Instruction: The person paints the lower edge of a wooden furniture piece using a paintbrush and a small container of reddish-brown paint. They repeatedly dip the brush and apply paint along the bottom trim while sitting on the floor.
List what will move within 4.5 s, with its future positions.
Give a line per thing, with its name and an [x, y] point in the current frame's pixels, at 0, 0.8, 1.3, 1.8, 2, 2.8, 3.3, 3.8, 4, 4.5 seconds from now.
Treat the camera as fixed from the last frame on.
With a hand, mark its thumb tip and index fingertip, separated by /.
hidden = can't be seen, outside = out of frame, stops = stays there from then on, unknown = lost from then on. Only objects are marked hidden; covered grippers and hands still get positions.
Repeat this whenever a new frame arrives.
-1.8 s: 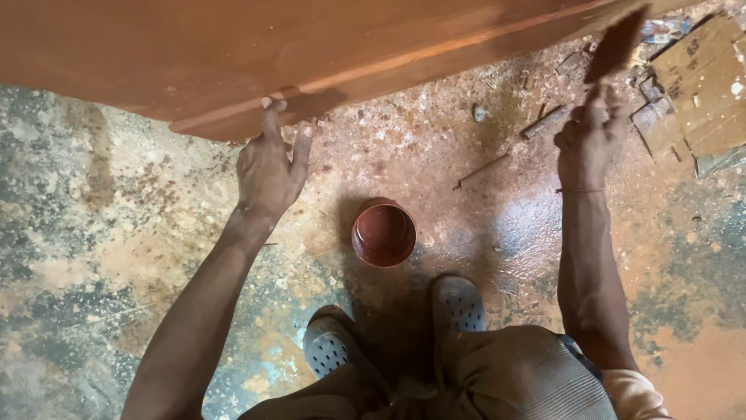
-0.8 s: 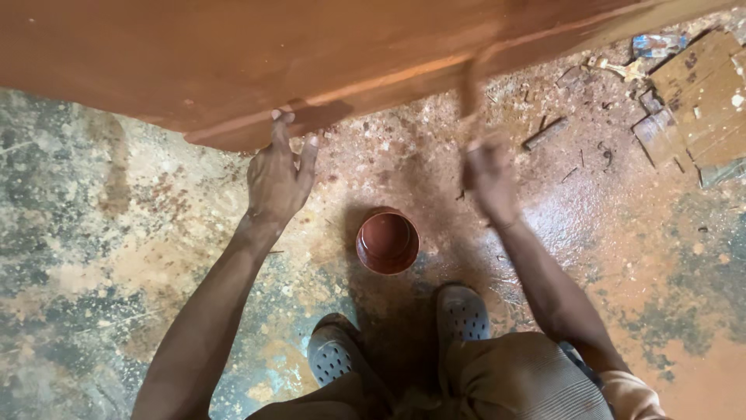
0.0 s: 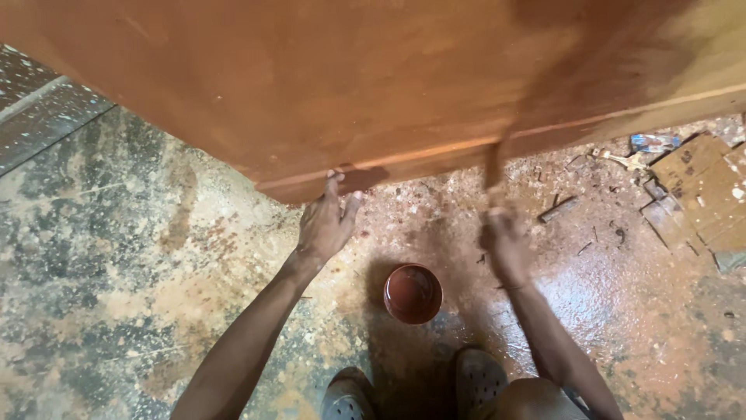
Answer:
wide paintbrush with wooden handle: [494, 178] [502, 178] [492, 183] [394, 202] [435, 186] [423, 193] [461, 187] [513, 189] [502, 184] [424, 194]
right hand: [494, 207]/[487, 221] [498, 209]/[495, 208] [494, 207]/[491, 208] [419, 236]/[420, 235] [451, 213]/[446, 215] [439, 228]/[436, 228] [462, 212]/[456, 206] [508, 217]/[516, 203] [496, 213]/[502, 204] [443, 224]/[439, 212]

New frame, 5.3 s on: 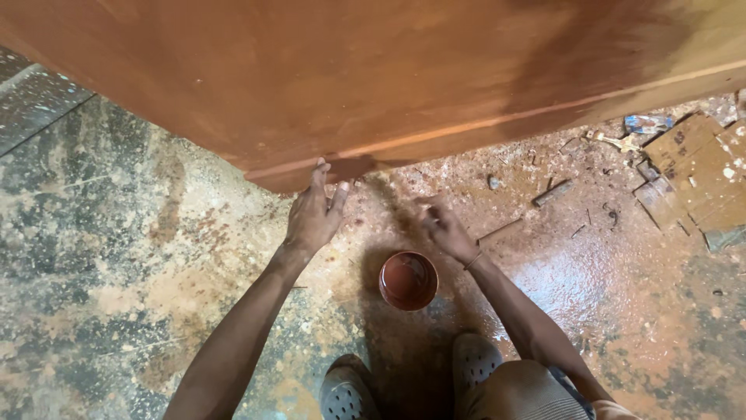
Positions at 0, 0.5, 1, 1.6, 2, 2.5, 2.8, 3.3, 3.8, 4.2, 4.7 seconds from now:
wide paintbrush with wooden handle: [399, 198] [501, 156] [453, 174] [363, 181] [494, 165] [474, 166] [506, 154] [478, 169] [423, 188] [375, 186] [419, 187]
reddish-brown cylindrical paint container: [408, 280] [408, 280] [408, 280] [408, 280] [413, 286] [474, 278] [572, 261] [562, 260] stops
left hand: [345, 187]/[323, 164] [343, 191]/[321, 167] [311, 201]/[289, 175] [332, 241]/[328, 228] [390, 282]/[384, 258] [454, 268]/[456, 254] [514, 250]/[514, 232] [375, 210]/[363, 190] [266, 191]/[239, 175] [256, 194]/[245, 177] [246, 191]/[248, 175]
right hand: [423, 211]/[418, 204] [496, 184]/[500, 178] [455, 210]/[456, 204] [385, 221]/[381, 219] [482, 208]/[492, 192] [489, 214]/[486, 199] [517, 209]/[517, 195] [469, 200]/[470, 200] [424, 222]/[420, 227] [379, 220]/[374, 240] [420, 223]/[423, 214]

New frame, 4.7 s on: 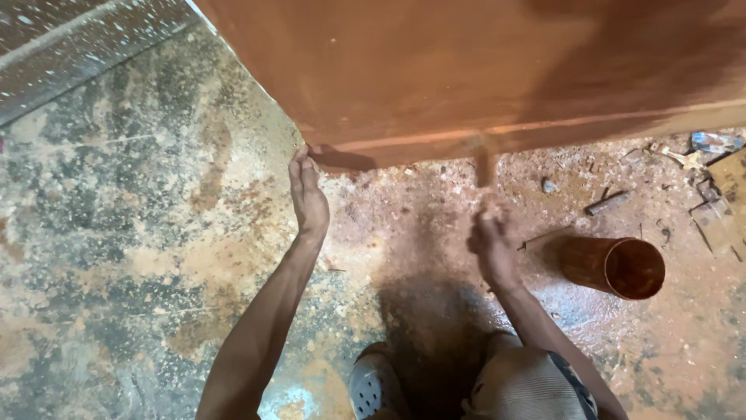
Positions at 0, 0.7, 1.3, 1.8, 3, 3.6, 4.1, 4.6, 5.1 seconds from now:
wide paintbrush with wooden handle: [485, 177] [417, 176] [408, 192] [527, 182] [447, 189] [572, 165] [494, 173] [472, 176] [590, 172]
right hand: [482, 213]/[486, 204] [430, 206]/[425, 215] [419, 225]/[416, 212] [525, 204]/[528, 197] [455, 222]/[452, 210] [562, 192]/[566, 186] [495, 205]/[496, 198] [472, 209]/[468, 228] [574, 196]/[581, 186]

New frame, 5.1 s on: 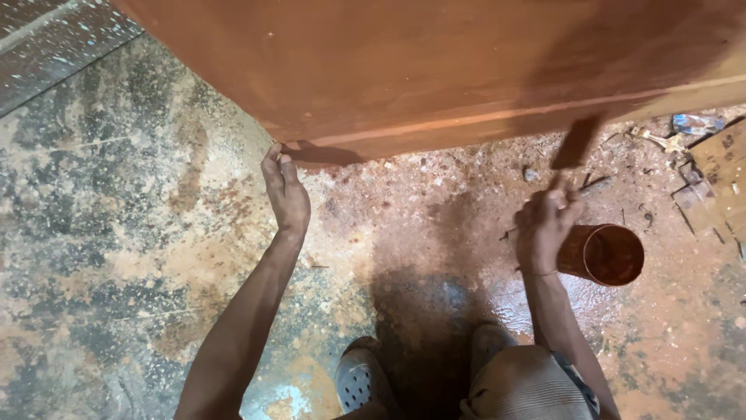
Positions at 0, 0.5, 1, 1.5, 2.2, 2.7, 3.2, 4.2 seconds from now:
wide paintbrush with wooden handle: [569, 157] [403, 172] [554, 136] [522, 138] [450, 137] [514, 128] [601, 123] [378, 181]
right hand: [553, 183]/[561, 172] [433, 216]/[432, 199] [533, 177]/[545, 165] [506, 189]/[525, 169] [460, 183]/[466, 182] [503, 178]/[513, 161] [590, 166]/[591, 166] [390, 230]/[390, 210]

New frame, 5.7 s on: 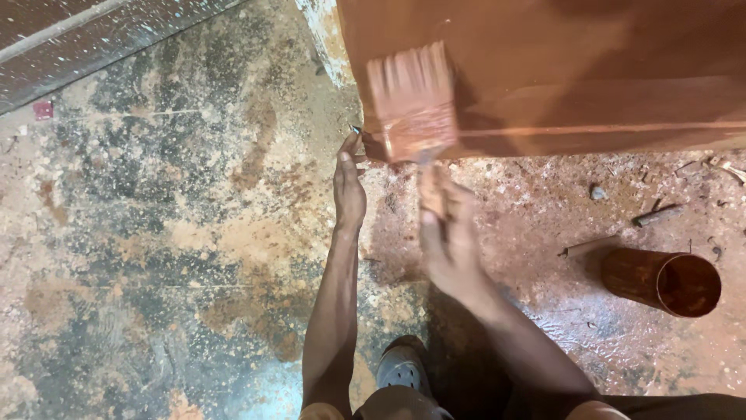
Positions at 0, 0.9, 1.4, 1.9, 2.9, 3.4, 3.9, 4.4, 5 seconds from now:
wide paintbrush with wooden handle: [418, 128] [433, 123] [399, 170] [400, 151] [440, 184] [538, 131] [471, 190] [514, 134] [456, 147]
left hand: [343, 154]/[352, 133] [334, 154]/[351, 132] [329, 158]/[347, 133] [333, 162]/[347, 135] [377, 167]/[372, 138] [382, 169]/[371, 141] [374, 169]/[362, 141] [372, 168]/[360, 142] [358, 168]/[350, 143]
right hand: [424, 208]/[429, 175] [459, 222]/[454, 189] [417, 205]/[408, 189] [417, 212]/[416, 188] [442, 221]/[447, 204] [529, 226]/[549, 198] [468, 221]/[476, 207] [497, 212]/[513, 186] [466, 217]/[469, 193]

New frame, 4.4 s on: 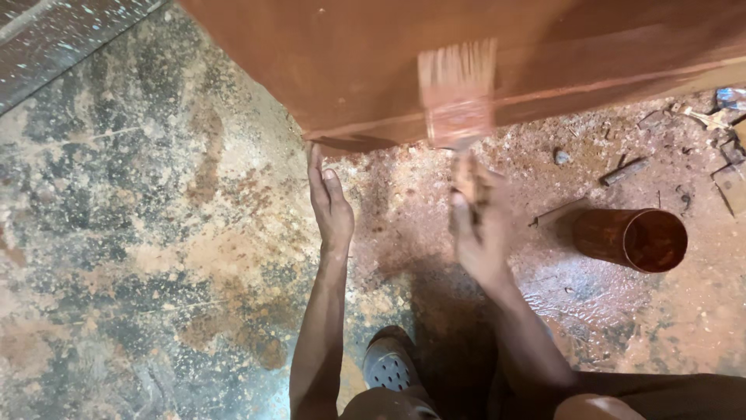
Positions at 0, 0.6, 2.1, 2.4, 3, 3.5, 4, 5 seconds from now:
wide paintbrush with wooden handle: [460, 119] [406, 140] [463, 133] [487, 134] [488, 156] [575, 73] [482, 146] [499, 126]
left hand: [329, 172]/[313, 146] [315, 173]/[304, 149] [351, 157]/[328, 117] [448, 146]/[426, 78] [471, 122]/[439, 50] [473, 118]/[440, 46] [466, 117]/[438, 47] [466, 113]/[437, 46]
right hand: [456, 199]/[468, 172] [427, 209]/[426, 184] [479, 194]/[476, 162] [500, 185]/[501, 162] [497, 195]/[498, 171] [575, 165]/[589, 131] [493, 183]/[492, 162] [509, 173]/[503, 155]

